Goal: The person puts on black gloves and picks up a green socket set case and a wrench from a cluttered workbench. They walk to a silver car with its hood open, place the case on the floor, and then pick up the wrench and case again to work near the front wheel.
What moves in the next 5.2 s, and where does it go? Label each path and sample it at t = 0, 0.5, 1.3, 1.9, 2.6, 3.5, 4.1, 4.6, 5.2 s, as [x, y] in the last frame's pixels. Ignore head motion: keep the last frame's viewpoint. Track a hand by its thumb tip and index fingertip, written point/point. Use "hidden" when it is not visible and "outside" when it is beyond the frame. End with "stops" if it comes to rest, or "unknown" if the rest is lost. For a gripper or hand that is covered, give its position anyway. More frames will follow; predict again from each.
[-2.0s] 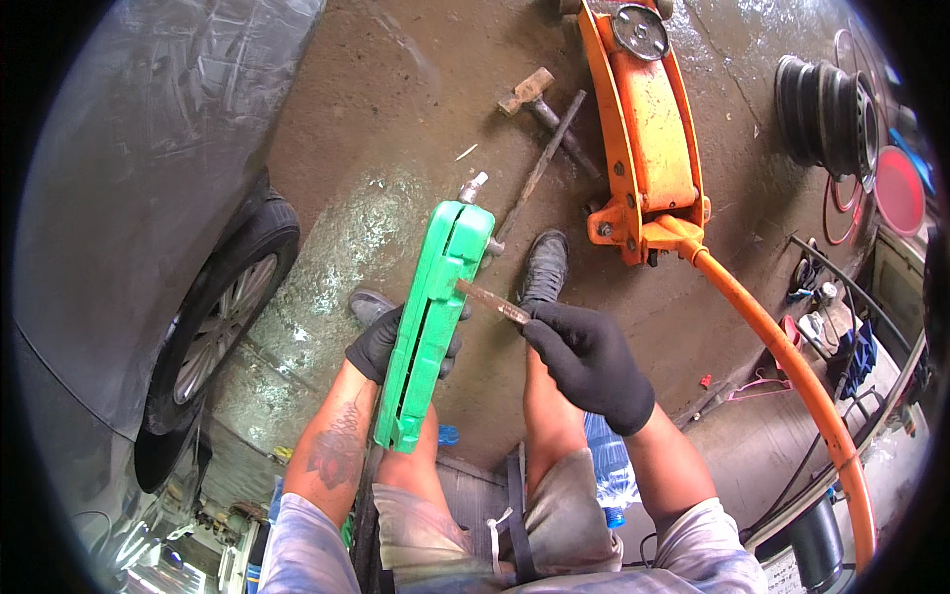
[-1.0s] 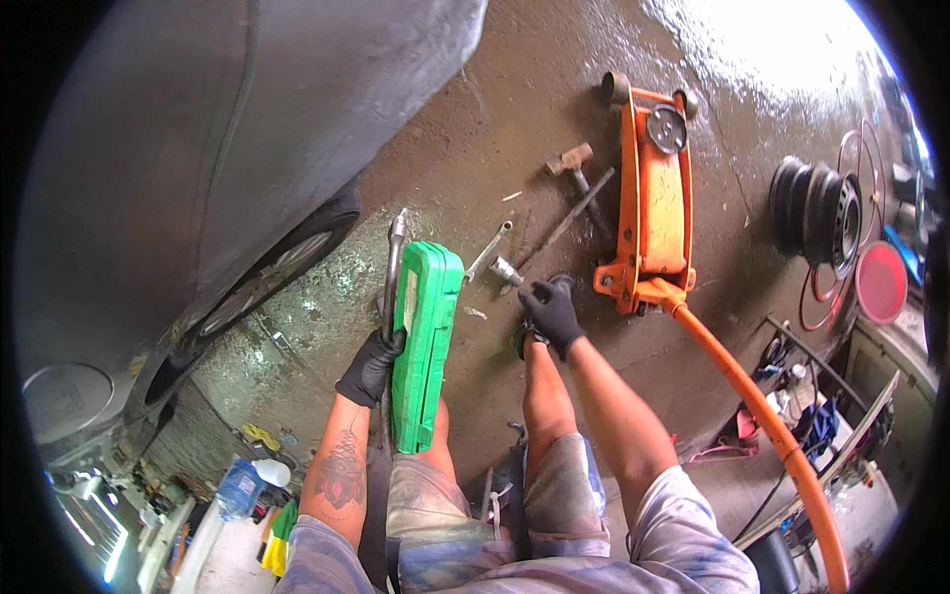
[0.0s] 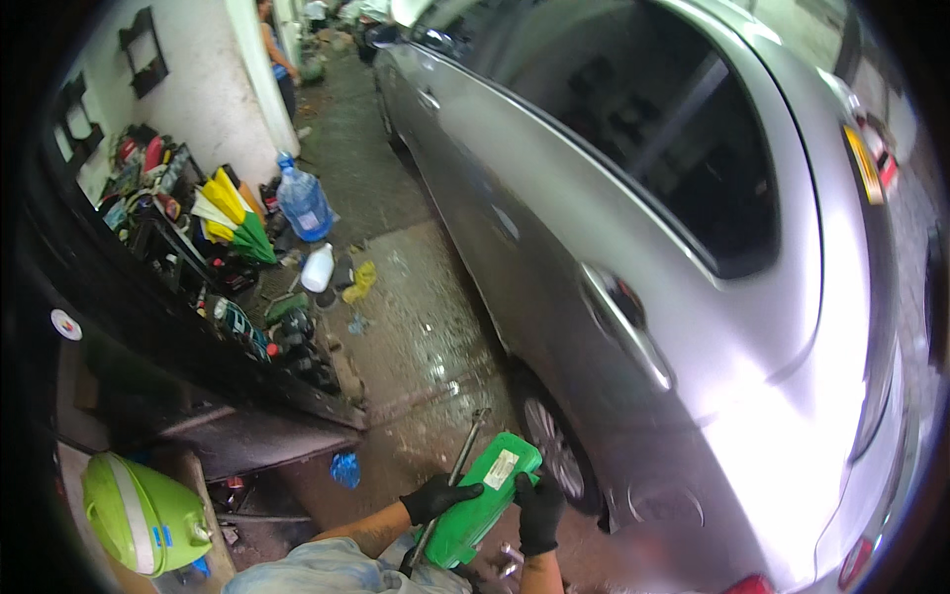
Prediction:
green socket set case: [482, 499] [405, 293] [318, 112] [320, 69] [342, 59] [369, 47] [394, 44] [401, 83] [399, 105]
long steel breaker bar wrench: [447, 490] [373, 304] [302, 122] [297, 80] [311, 66] [340, 40] [388, 42] [381, 77] [386, 77]
left hand: [479, 491]/[477, 490] [390, 292]/[397, 295] [311, 112]/[314, 117] [301, 77]/[305, 79] [314, 64]/[313, 68] [345, 40]/[345, 42] [391, 38]/[392, 42] [384, 76]/[384, 79] [385, 76]/[385, 78]
right hand: [519, 479]/[526, 489] [392, 317]/[401, 310] [320, 115]/[324, 118] [322, 66]/[316, 75] [345, 56]/[343, 60] [369, 46]/[368, 49] [393, 42]/[393, 45] [398, 80]/[400, 84] [398, 102]/[396, 105]

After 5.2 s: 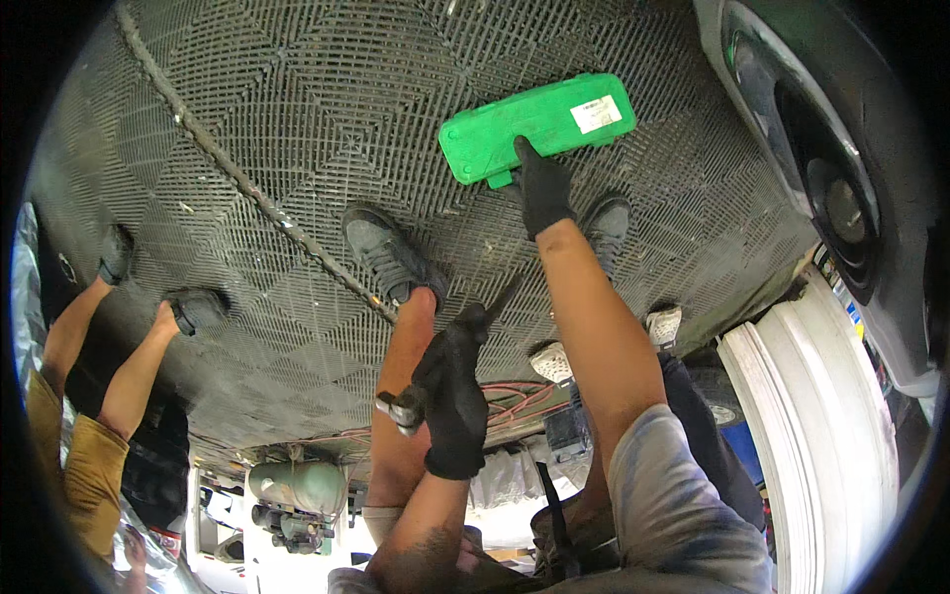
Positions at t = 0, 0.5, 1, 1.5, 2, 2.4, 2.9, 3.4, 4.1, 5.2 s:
green socket set case: [536, 128] [513, 96] [527, 112] [516, 108] [537, 117] [535, 117] [531, 118] [534, 115] [540, 117] [573, 130]
long steel breaker bar wrench: [457, 342] [437, 340] [438, 335] [431, 337] [449, 335] [440, 334] [438, 336] [448, 335] [468, 334] [466, 375]
left hand: [460, 353]/[466, 334] [427, 338]/[434, 324] [423, 334]/[443, 318] [419, 335]/[431, 319] [437, 328]/[452, 312] [432, 332]/[439, 313] [430, 335]/[440, 316] [442, 329]/[456, 311] [458, 328]/[474, 313] [457, 367]/[476, 366]
right hand: [521, 138]/[514, 148] [503, 49]/[524, 72] [533, 103]/[529, 103] [480, 137]/[484, 112] [535, 116]/[548, 101] [547, 117]/[562, 106] [536, 130]/[553, 120] [537, 118]/[548, 101] [545, 120]/[562, 105] [547, 264]/[550, 246]

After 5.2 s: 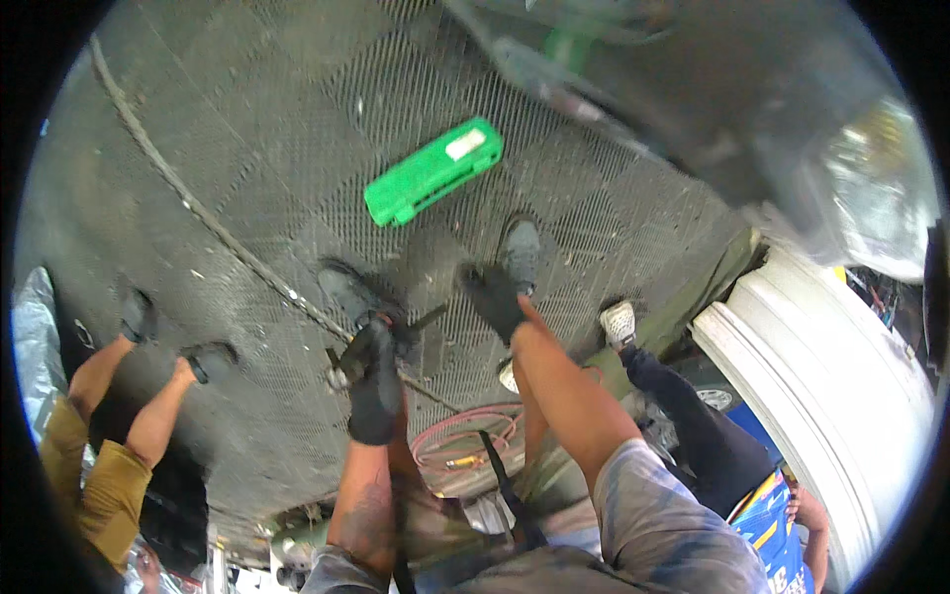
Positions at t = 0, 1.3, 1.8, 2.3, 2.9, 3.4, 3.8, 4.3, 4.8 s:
long steel breaker bar wrench: [389, 340] outside [806, 567] [891, 427] [922, 343] [910, 314] [895, 282] [797, 185] [799, 173]
black deep socket: [469, 276] outside [833, 536] [902, 399] [930, 317] [915, 287] [901, 252] [788, 134] [785, 124]
left hand: [379, 331]/[398, 337] outside [839, 555]/[815, 554] [902, 433]/[886, 416] [922, 335]/[911, 327] [900, 297]/[886, 280] [865, 292]/[867, 280] [811, 213]/[809, 219] [820, 207]/[810, 206]
right hand: [462, 278]/[466, 266] outside [801, 569]/[821, 530] [885, 432]/[894, 409] unknown

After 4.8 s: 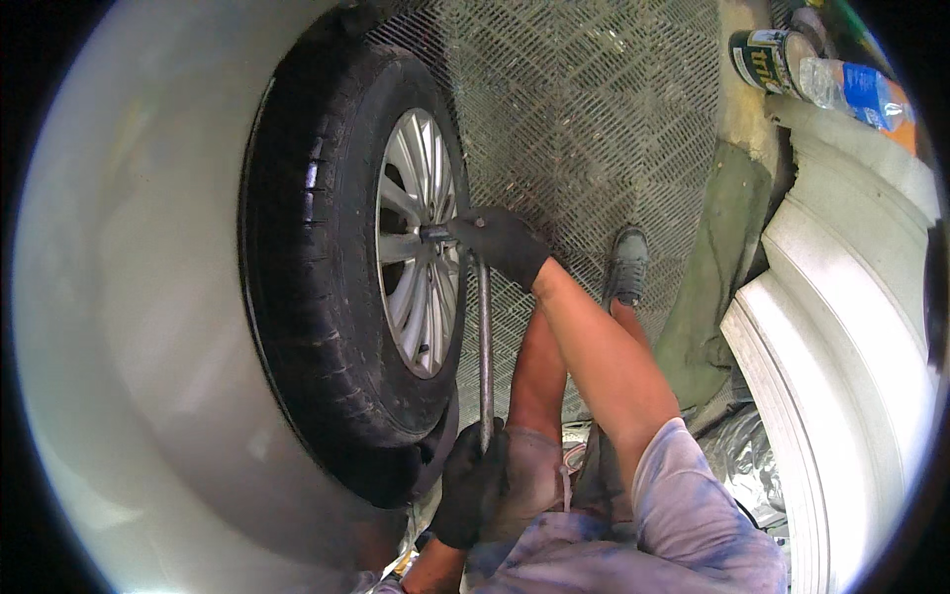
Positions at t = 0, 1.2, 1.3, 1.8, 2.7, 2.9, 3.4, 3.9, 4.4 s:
long steel breaker bar wrench: [485, 353] [618, 480] [630, 584] outside outside outside [514, 581] [458, 557] [462, 475]
black deep socket: [436, 233] [720, 398] [782, 554] hidden hidden hidden [465, 588] [442, 453] [435, 388]
left hand: [501, 436]/[500, 428] [611, 440]/[594, 440] [631, 514]/[615, 512] outside outside outside [519, 585]/[528, 579] [449, 553]/[451, 550] [459, 471]/[463, 468]
right hand: [449, 229]/[452, 232] [657, 557]/[641, 529] outside unknown

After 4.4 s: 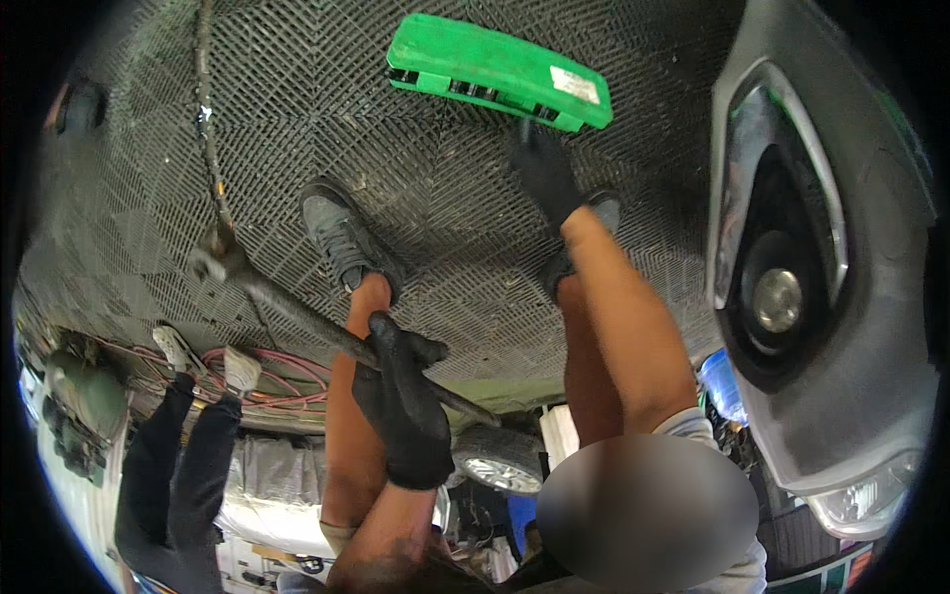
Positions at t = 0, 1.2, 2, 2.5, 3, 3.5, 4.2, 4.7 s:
long steel breaker bar wrench: [344, 340] [328, 294] [339, 292] [333, 287] [333, 289] [333, 288] [327, 289] [330, 296]
left hand: [375, 328]/[424, 342] [364, 290]/[399, 315] [372, 284]/[413, 319] [369, 282]/[407, 316] [366, 285]/[405, 316] [361, 289]/[404, 317] stops
right hand: [502, 143]/[512, 147] [493, 83]/[511, 73] [482, 76]/[504, 73] [459, 78]/[476, 61] [432, 76]/[452, 61] [433, 69]/[451, 62] [418, 59]/[442, 59] [423, 85]/[451, 73]

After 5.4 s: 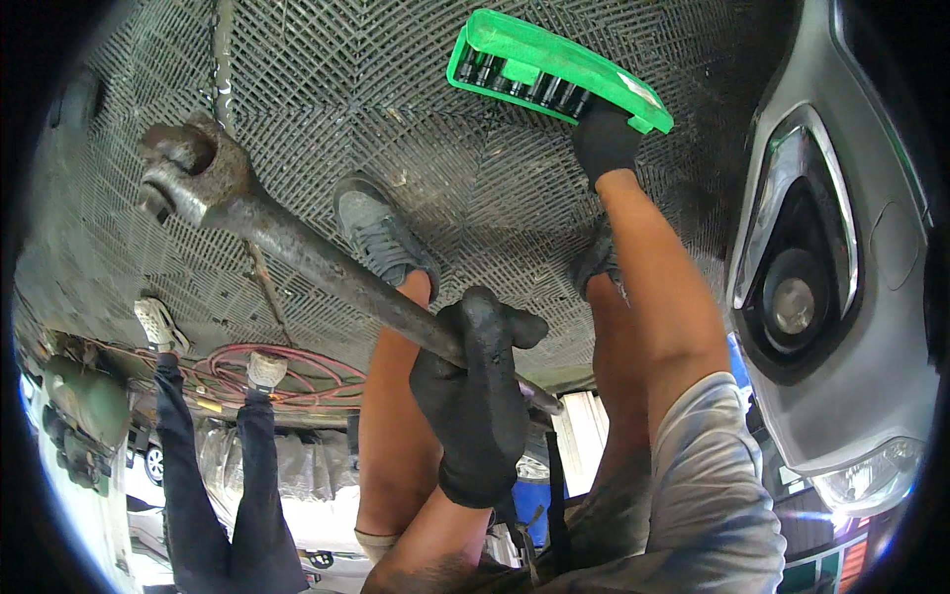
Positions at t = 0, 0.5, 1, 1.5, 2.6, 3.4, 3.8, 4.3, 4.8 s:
green socket set case: [558, 71] [563, 94] [563, 94] [563, 94] [563, 94] [563, 94] hidden hidden hidden
long steel breaker bar wrench: [398, 309] [422, 294] outside hidden outside [761, 520] [776, 508] [758, 415] [766, 382]
black deep socket: hidden [598, 136] [684, 492] hidden outside [774, 506] [781, 496] [771, 378] [780, 337]
left hand: [470, 304]/[508, 309] [487, 295]/[524, 319] outside unknown
right hand: [587, 108]/[597, 81] [590, 161]/[585, 143] [724, 471]/[713, 453] unknown

